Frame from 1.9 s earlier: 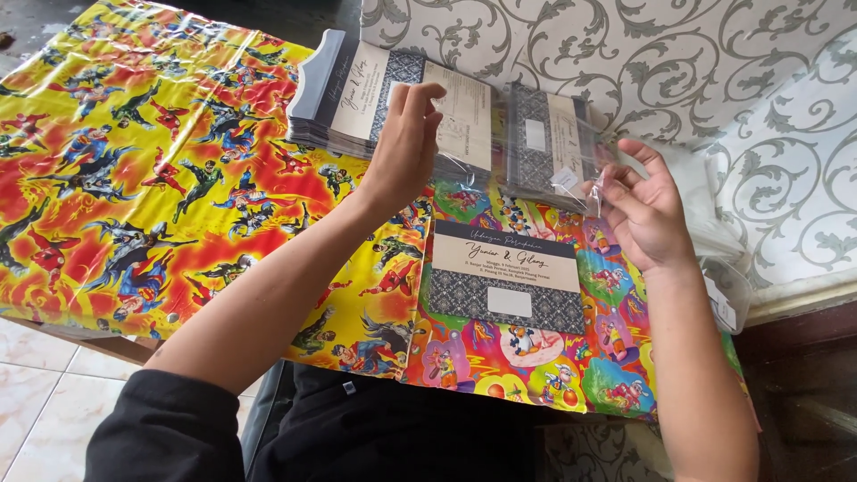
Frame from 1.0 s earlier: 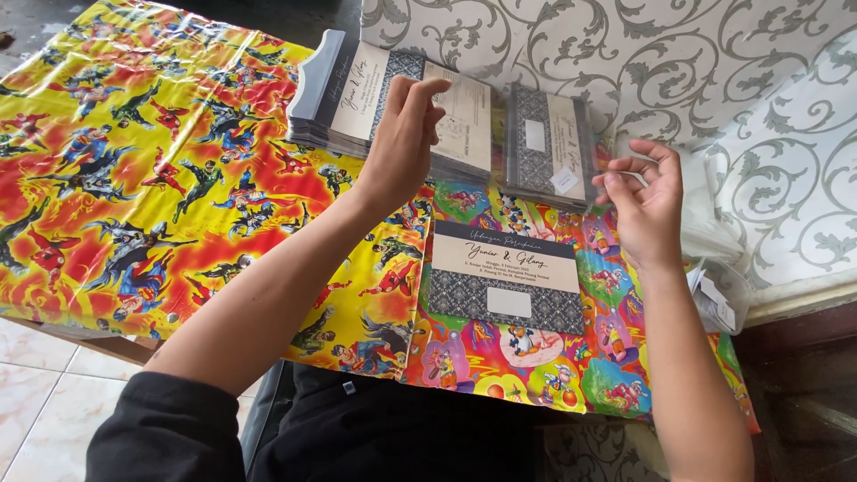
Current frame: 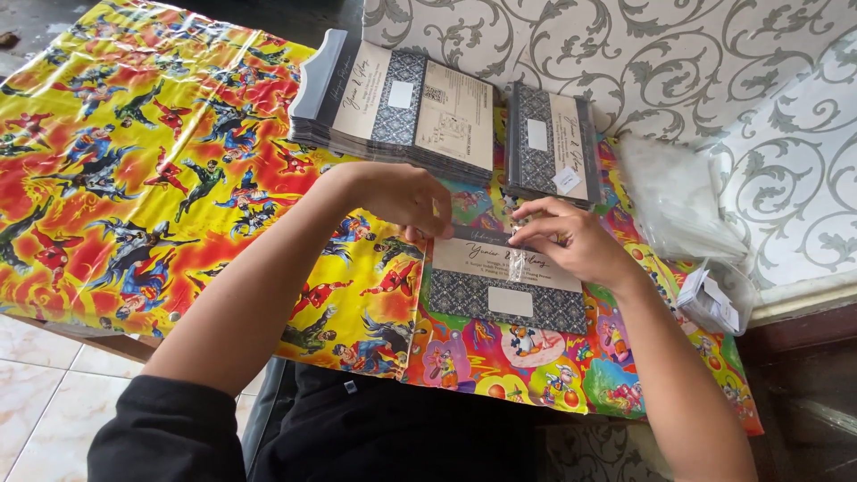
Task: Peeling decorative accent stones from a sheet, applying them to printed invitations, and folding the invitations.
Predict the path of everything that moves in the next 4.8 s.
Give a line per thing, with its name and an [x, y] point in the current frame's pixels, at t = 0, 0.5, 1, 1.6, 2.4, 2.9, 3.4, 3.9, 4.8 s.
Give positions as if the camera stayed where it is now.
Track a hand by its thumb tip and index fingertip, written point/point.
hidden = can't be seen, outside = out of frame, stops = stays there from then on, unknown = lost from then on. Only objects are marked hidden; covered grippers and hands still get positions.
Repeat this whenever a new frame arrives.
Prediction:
clear plastic sleeve: [475, 244] [452, 240] [462, 265] [447, 283] [442, 286] [442, 285] [443, 282] [442, 265] [441, 256]
navy and cream invitation: [508, 277] [516, 277] [589, 265] [575, 294] [571, 292] [576, 279] [573, 276] [561, 263] [551, 270]
left hand: [448, 234]/[450, 231] [441, 226]/[426, 219] [478, 262]/[495, 241] [481, 299]/[505, 236] [492, 309]/[517, 242] [483, 315]/[514, 240] [487, 320]/[521, 250] [498, 311]/[510, 238] [493, 289]/[509, 219]
right hand: [523, 243]/[510, 240] [529, 267]/[528, 234] [627, 230]/[599, 222] [587, 245]/[566, 250] [582, 244]/[558, 250] [595, 234]/[565, 241] [598, 232]/[564, 236] [595, 228]/[566, 222] [580, 230]/[554, 224]

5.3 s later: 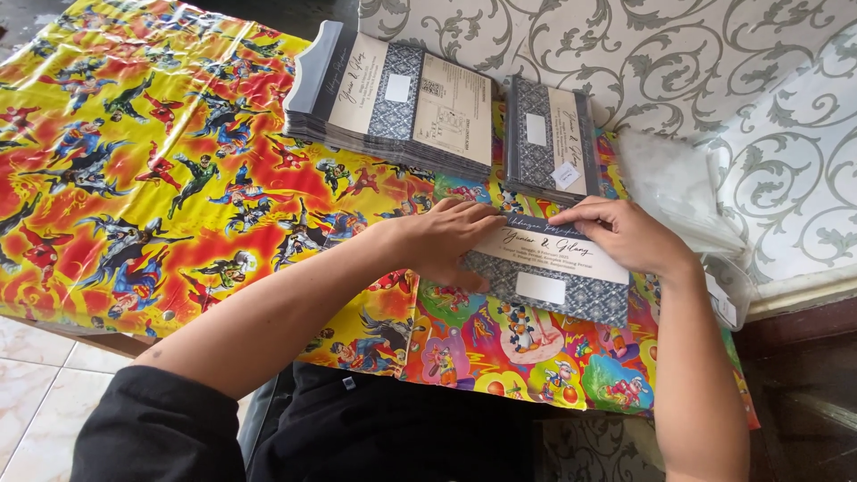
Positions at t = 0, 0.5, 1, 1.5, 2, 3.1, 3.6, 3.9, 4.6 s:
clear plastic sleeve: [439, 254] [443, 253] [444, 251] [445, 242] [440, 239] [431, 234] [426, 231] [428, 229] [433, 243]
navy and cream invitation: [546, 265] [508, 266] [497, 265] [463, 250] [436, 238] [423, 232] [418, 228] [418, 225] [423, 241]
left hand: [488, 290]/[503, 225] [489, 295]/[508, 229] [492, 296]/[504, 229] [494, 296]/[515, 223] [508, 295]/[534, 213] [512, 276]/[512, 251] [500, 267]/[494, 231] [490, 267]/[493, 230] [514, 300]/[495, 266]
right hand: [579, 223]/[552, 218] [537, 222]/[528, 193] [553, 244]/[551, 234] [529, 225]/[531, 206] [523, 230]/[527, 202] [519, 220]/[516, 209] [513, 228]/[507, 216] [515, 226]/[506, 210] [511, 226]/[512, 218]

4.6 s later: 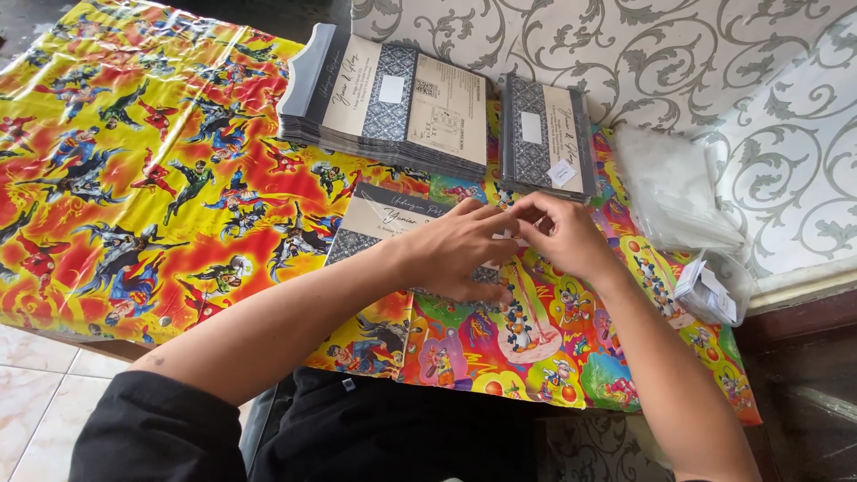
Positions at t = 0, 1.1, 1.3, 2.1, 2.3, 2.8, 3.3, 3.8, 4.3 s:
clear plastic sleeve: [428, 244] [447, 256] [449, 256] [458, 256] [457, 256] [463, 256] [464, 256] [460, 255] [467, 257]
navy and cream invitation: [419, 242] [441, 257] [442, 256] [451, 256] [451, 256] [457, 256] [455, 256] [451, 255] [458, 257]
left hand: [511, 300]/[491, 266] [508, 261]/[503, 239] [511, 273]/[513, 249] [512, 275]/[515, 243] [512, 277]/[515, 244] [514, 282]/[520, 249] [513, 284]/[521, 249] [514, 275]/[521, 249] [495, 268]/[502, 251]
right hand: [507, 225]/[508, 217] [526, 243]/[526, 246] [524, 242]/[530, 247] [530, 218]/[529, 227] [526, 228]/[526, 234] [540, 228]/[540, 242] [529, 221]/[529, 227] [534, 210]/[545, 217] [576, 212]/[588, 204]

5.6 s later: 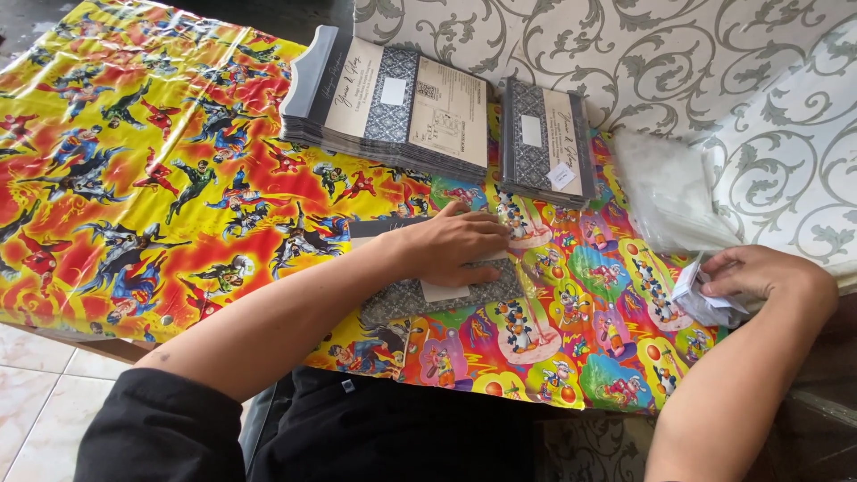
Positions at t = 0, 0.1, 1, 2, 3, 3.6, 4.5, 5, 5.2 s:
small white paper label: hidden hidden [519, 241] [500, 261] [487, 271] [501, 267] stops
left hand: [500, 276]/[510, 250] [494, 285]/[514, 257] [475, 281]/[491, 252] [478, 287]/[509, 235] [491, 270]/[508, 233] [493, 281]/[514, 251] [490, 282]/[503, 247] stops
right hand: [705, 290]/[702, 276] [707, 289]/[704, 277] [533, 231]/[523, 215] [510, 251]/[503, 225] [528, 240]/[526, 226] [518, 246]/[515, 237] [526, 233]/[510, 210] [530, 226]/[522, 225] [535, 227]/[529, 226]

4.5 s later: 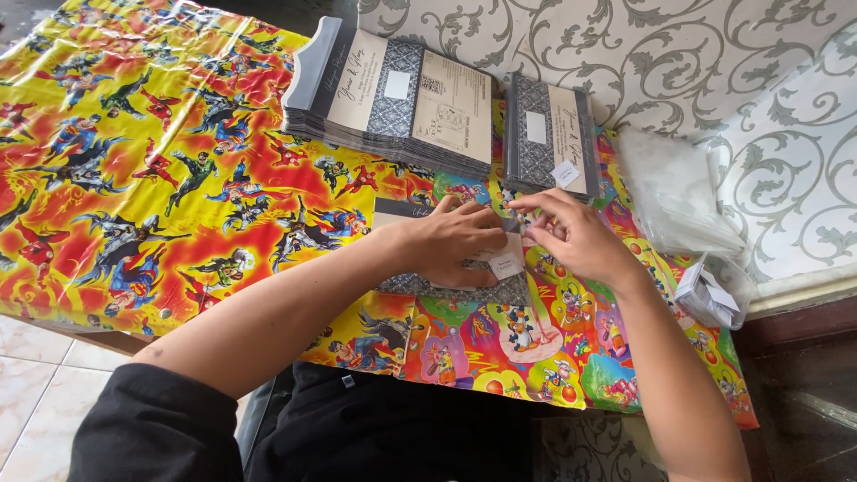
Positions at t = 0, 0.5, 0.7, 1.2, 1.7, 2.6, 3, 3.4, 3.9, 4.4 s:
left hand: [491, 280]/[505, 245] [492, 277]/[501, 246] [494, 279]/[499, 245] [504, 276]/[506, 247] [500, 285]/[502, 258] [498, 320]/[515, 282] [498, 326]/[511, 289] [502, 335]/[514, 302] [507, 348]/[522, 306] [514, 343]/[516, 322]
right hand: [529, 232]/[513, 208] [532, 225]/[524, 223] [538, 225]/[532, 224] [531, 236]/[529, 198] [515, 240]/[518, 235] [507, 265]/[515, 233] [509, 231]/[520, 215] [513, 229]/[516, 220] [519, 223]/[519, 215] [522, 217]/[521, 212]

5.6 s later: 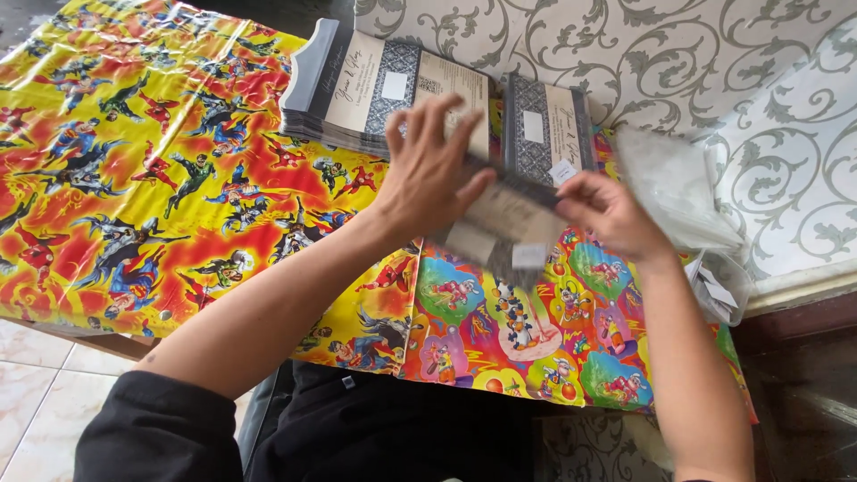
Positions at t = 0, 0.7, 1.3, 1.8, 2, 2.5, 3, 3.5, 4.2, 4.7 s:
clear plastic sleeve: [502, 221] [546, 134] stops
navy and cream invitation: [502, 221] [546, 134] stops
small white paper label: [529, 256] [532, 165] stops
navy and cream invitation: [392, 88] [392, 88] [392, 88] [396, 93] [398, 89] [507, 150] [534, 253] [513, 294] [506, 251] [497, 247]
left hand: [488, 171]/[481, 113] [460, 181]/[448, 132] [441, 174]/[435, 131] [417, 156]/[425, 136] [417, 132]/[422, 128] [419, 108]/[439, 96] [476, 237]/[490, 197] [476, 260]/[485, 234] [488, 200]/[488, 200] [474, 194]/[462, 185]
right hand: [559, 206]/[553, 199] [561, 195]/[592, 165] [566, 192]/[586, 168] [555, 196]/[586, 166] [552, 200]/[584, 166] [568, 180]/[601, 146] [639, 154]/[604, 146] [519, 251]/[521, 228] [504, 200]/[512, 198] [507, 200]/[504, 187]

